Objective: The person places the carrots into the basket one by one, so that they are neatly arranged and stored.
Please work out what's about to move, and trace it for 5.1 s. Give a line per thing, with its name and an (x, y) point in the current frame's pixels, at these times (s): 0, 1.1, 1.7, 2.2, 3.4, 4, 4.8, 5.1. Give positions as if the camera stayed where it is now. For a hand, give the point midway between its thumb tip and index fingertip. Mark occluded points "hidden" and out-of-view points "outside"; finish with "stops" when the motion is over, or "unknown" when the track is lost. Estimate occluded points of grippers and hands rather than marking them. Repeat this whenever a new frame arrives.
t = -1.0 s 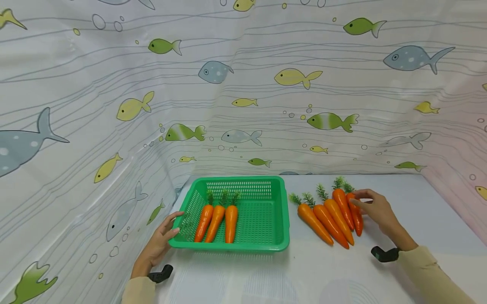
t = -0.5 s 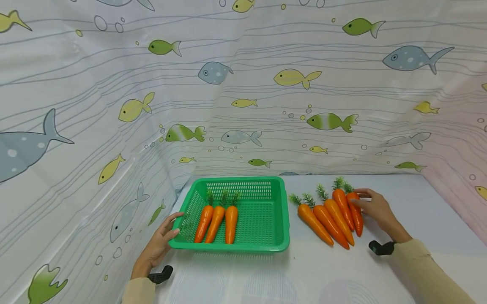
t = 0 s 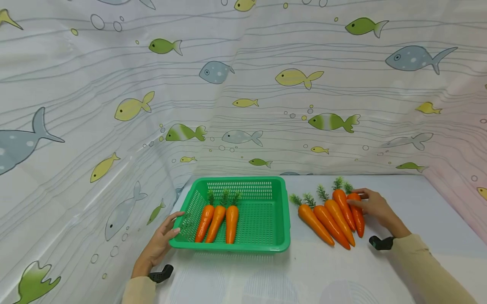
orange toy carrot with green top: (357, 214) (348, 202) (332, 200) (318, 197) (271, 204) (253, 211) (245, 222) (243, 223)
right hand: (349, 198) (343, 184) (326, 182) (313, 180) (263, 187) (242, 194) (235, 207) (235, 211)

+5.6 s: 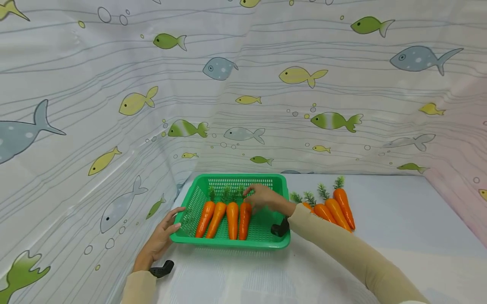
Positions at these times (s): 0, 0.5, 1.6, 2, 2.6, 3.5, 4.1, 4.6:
orange toy carrot with green top: (345, 207) (345, 207) (345, 207) (347, 207) (345, 206) (347, 198) (335, 197) (317, 192)
right hand: (239, 199) (259, 183) (333, 192) (338, 195) (332, 192) (338, 184) (328, 180) (311, 175)

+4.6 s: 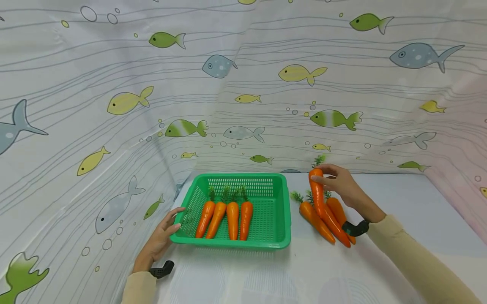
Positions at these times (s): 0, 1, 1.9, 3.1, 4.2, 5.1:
orange toy carrot with green top: (317, 191) (277, 197) (243, 207) (214, 214) (203, 216) (206, 216)
right hand: (311, 173) (265, 179) (233, 191) (208, 199) (206, 201) (272, 179)

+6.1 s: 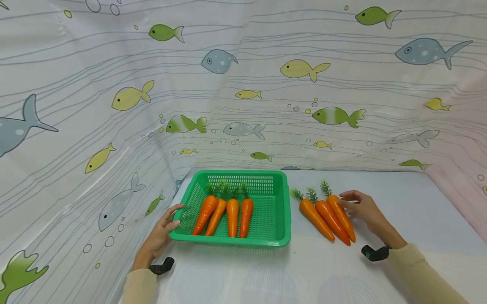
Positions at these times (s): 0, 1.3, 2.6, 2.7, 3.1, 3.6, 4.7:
light orange toy carrot with green top: (341, 216) (341, 217) (335, 198) (332, 197) (314, 192) (289, 191) (237, 204)
right hand: (336, 199) (323, 201) (327, 181) (324, 179) (308, 173) (283, 171) (229, 186)

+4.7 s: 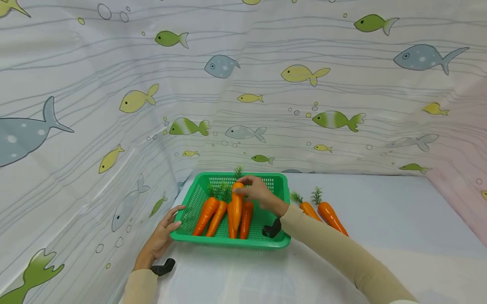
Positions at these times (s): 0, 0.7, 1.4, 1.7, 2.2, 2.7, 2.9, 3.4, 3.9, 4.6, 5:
light orange toy carrot with green top: (237, 205) (219, 213) (210, 215) stops
right hand: (231, 187) (216, 197) (209, 200) (211, 202) (224, 189) (253, 180) (267, 181) (300, 194) (317, 199) (314, 209) (313, 211)

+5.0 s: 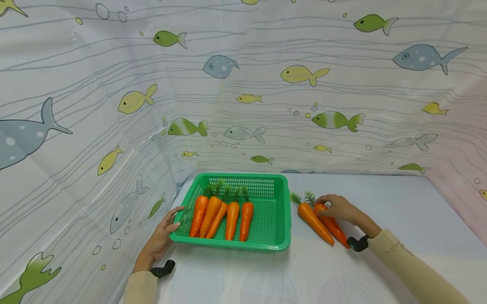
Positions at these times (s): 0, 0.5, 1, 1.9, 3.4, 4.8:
orange toy carrot with green top: (331, 224) (332, 226) (334, 216) (325, 207) (275, 201) (227, 213)
right hand: (312, 212) (316, 213) (322, 199) (316, 187) (269, 181) (222, 194)

